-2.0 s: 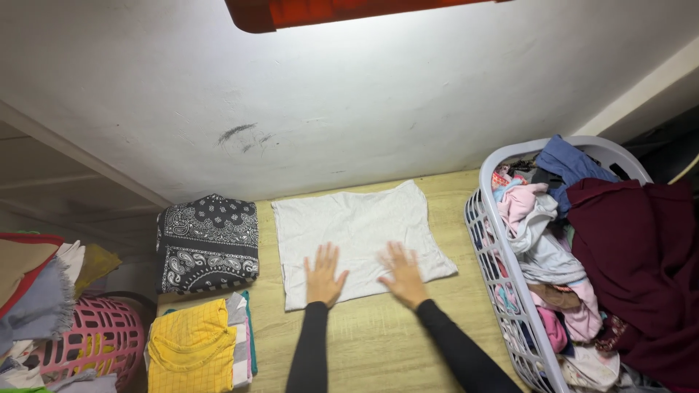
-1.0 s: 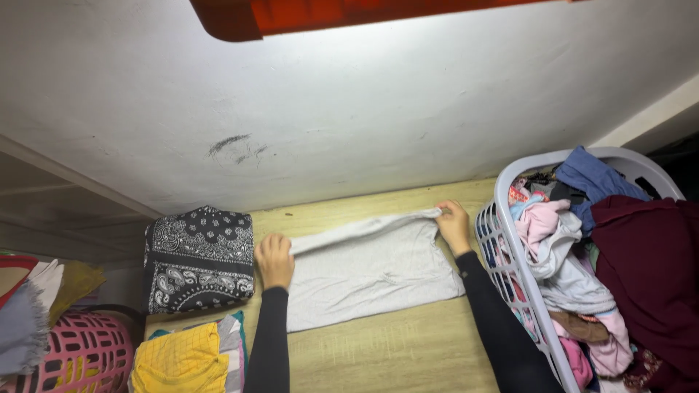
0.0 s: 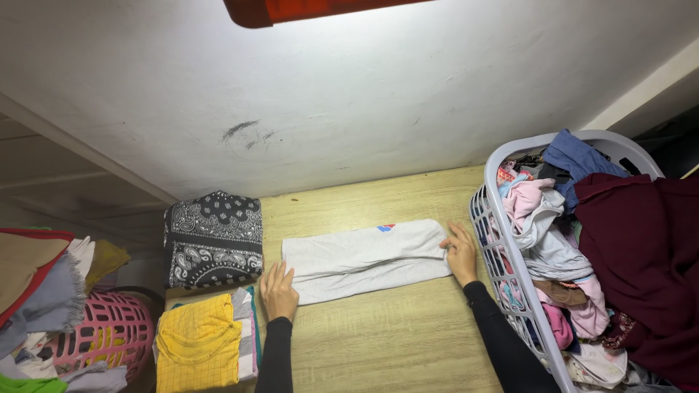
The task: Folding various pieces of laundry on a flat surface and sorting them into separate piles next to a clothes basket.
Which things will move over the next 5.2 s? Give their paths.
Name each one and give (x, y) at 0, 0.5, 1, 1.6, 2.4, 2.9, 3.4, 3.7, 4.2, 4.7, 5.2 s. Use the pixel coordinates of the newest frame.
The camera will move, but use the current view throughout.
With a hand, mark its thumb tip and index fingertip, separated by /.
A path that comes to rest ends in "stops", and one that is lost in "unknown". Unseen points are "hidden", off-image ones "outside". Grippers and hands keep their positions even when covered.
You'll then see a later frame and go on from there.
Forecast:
left hand: (287, 282)/(294, 268) (329, 255)/(311, 234) (327, 258)/(307, 237) (327, 259)/(308, 238) (327, 258)/(308, 237) (327, 258)/(308, 237) (328, 258)/(308, 238) (327, 256)/(305, 236) (331, 252)/(306, 236) (322, 259)/(302, 241) (412, 275)/(400, 247)
right hand: (449, 247)/(440, 245) (397, 244)/(401, 219) (424, 227)/(436, 228) (428, 221)/(436, 221) (416, 239)/(422, 232) (441, 229)/(439, 224) (442, 215)/(448, 213) (439, 216)/(444, 209) (441, 229)/(435, 221) (398, 241)/(408, 217) (420, 248)/(432, 244)

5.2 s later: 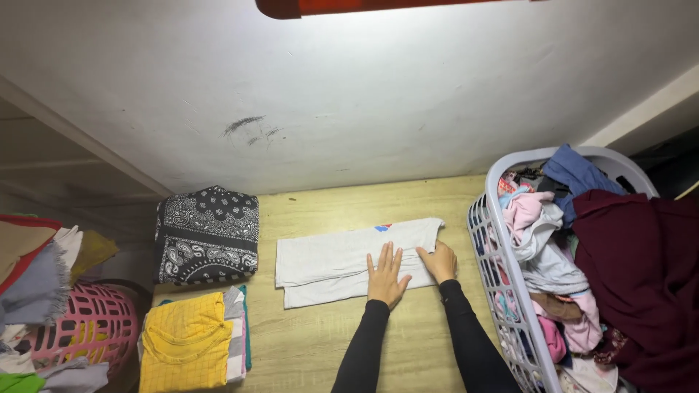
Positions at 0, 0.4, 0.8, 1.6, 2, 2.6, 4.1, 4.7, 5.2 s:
white T-shirt with cartoon print: (358, 262) (335, 255) (336, 263) (336, 263) (352, 262) (338, 267) (169, 351) (167, 365) (182, 348)
left hand: (409, 273)/(398, 245) (320, 244)/(352, 231) (358, 246)/(360, 245) (356, 255)/(345, 234) (336, 254)/(348, 247) (328, 259)/(321, 258) (160, 330)/(157, 321) (210, 318)/(167, 305) (260, 282)/(229, 263)
right hand: (417, 246)/(429, 244) (366, 246)/(372, 242) (366, 250)/(362, 235) (378, 258)/(393, 246) (354, 279)/(361, 266) (336, 268)/(334, 245) (221, 334)/(219, 314) (227, 348)/(226, 331) (372, 267)/(377, 247)

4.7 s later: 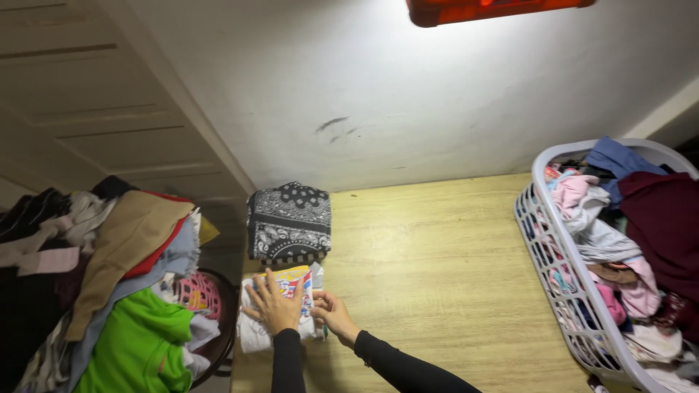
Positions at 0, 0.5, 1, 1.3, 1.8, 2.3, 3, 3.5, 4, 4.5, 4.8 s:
pink Crocs shirt: (571, 193) (571, 193) (571, 193) (574, 194) outside (689, 120) (426, 239) (373, 246) (427, 273) (429, 208) (438, 200)
pale blue underwear: (598, 227) (598, 227) (598, 227) (598, 227) (654, 185) (634, 234) stops
left hand: (302, 281)/(268, 269) (345, 249)/(320, 233) (498, 213)/(482, 192) (504, 211)/(487, 195) (523, 218)/(506, 194) (575, 229)/(545, 169) (409, 214)/(395, 212) (411, 295)/(399, 278) (402, 276)/(402, 262) (373, 205)/(369, 193) (395, 240)/(409, 225)
right hand: (313, 309)/(310, 297) (436, 239)/(440, 223) (602, 183)/(602, 177) (569, 199)/(580, 192) outside outside (476, 218)/(477, 214) (409, 253)/(419, 242) (456, 244)/(447, 241) (506, 156)/(497, 149) (519, 189)/(509, 170)

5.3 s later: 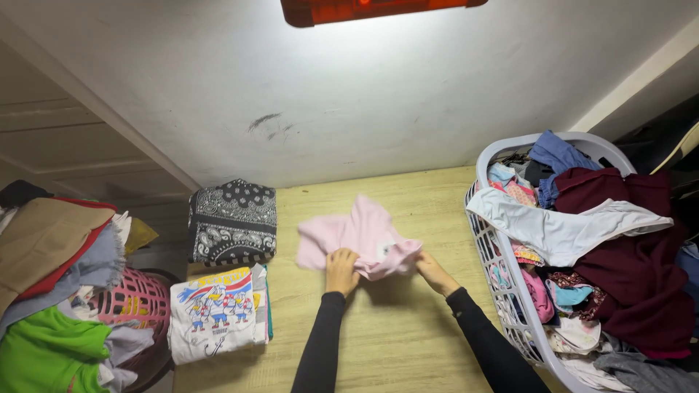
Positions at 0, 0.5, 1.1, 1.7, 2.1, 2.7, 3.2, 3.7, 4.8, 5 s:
pink Crocs shirt: (358, 240) (393, 251) (382, 248) (355, 204) (366, 228) (366, 219) (370, 221) (369, 222) (374, 228) (376, 230)
left hand: (358, 276)/(357, 257) (382, 292)/(358, 269) (298, 253)/(296, 253) (269, 247)/(271, 239) (298, 254)/(298, 252) (294, 240)/(293, 242) (362, 239)/(355, 217) (311, 209)/(316, 186) (313, 237)/(318, 229) (395, 229)/(391, 210)
right hand: (410, 259)/(401, 252) (445, 229)/(430, 219) (457, 224)/(446, 209) (454, 204)/(446, 205) (447, 235)/(443, 235) (453, 237)/(451, 237) (362, 254)/(366, 230) (430, 181)/(428, 170) (445, 205)/(444, 202) (435, 206)/(451, 208)

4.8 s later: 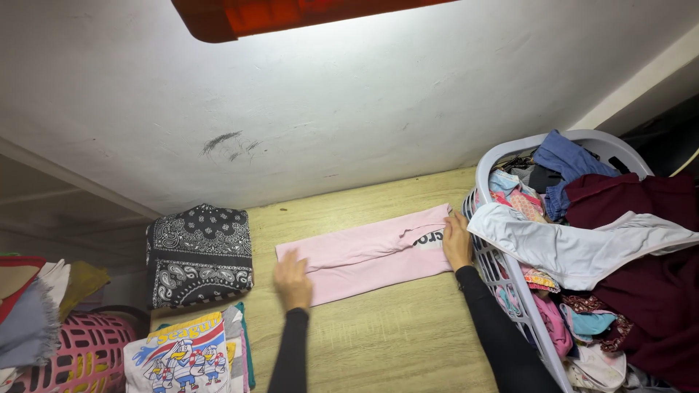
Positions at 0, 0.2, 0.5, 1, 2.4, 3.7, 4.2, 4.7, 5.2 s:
pink Crocs shirt: (369, 254) (371, 255) (369, 258) (347, 265) (352, 267) (346, 269) (348, 269) (365, 290) (351, 263)
left hand: (300, 269)/(305, 259) (393, 255)/(388, 233) (428, 267)/(413, 238) (334, 255)/(364, 239) (377, 256)/(361, 235) (343, 262)/(335, 242) (337, 261)/(315, 260) (357, 275)/(353, 258) (301, 256)/(335, 263)
right hand: (448, 223)/(446, 219) (436, 224)/(455, 224) (436, 228)/(447, 226) (369, 243)/(369, 236) (400, 257)/(411, 258) (353, 262)/(347, 242) (367, 260)/(376, 234) (365, 273)/(365, 250) (366, 259)/(356, 246)

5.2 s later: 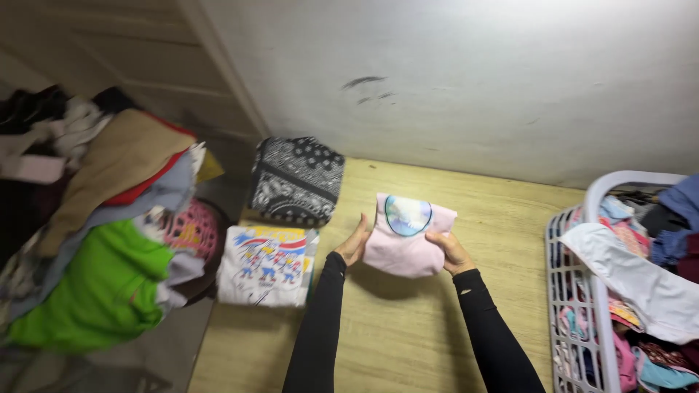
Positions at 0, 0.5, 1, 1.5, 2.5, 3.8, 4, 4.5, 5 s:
pink Crocs shirt: (407, 235) (251, 259) (244, 273) (248, 260) stops
pale blue underwear: (644, 284) (644, 284) (644, 284) (644, 284) (620, 269) (473, 256) (573, 233) outside outside
left hand: (361, 215)/(385, 233) (227, 260)/(224, 240) (275, 261)/(259, 236) (322, 247)/(300, 217) (506, 248)/(496, 201) (441, 215)/(440, 203) (438, 220)/(434, 206) (453, 231)/(451, 221) (461, 239)/(459, 227)
right hand: (425, 235)/(416, 223) (277, 255)/(273, 245) (278, 260)/(276, 255) (428, 249)/(438, 230) (552, 233)/(533, 223) (463, 252)/(462, 229) (568, 230)/(571, 218) (588, 315)/(595, 287) (688, 288)/(688, 268)

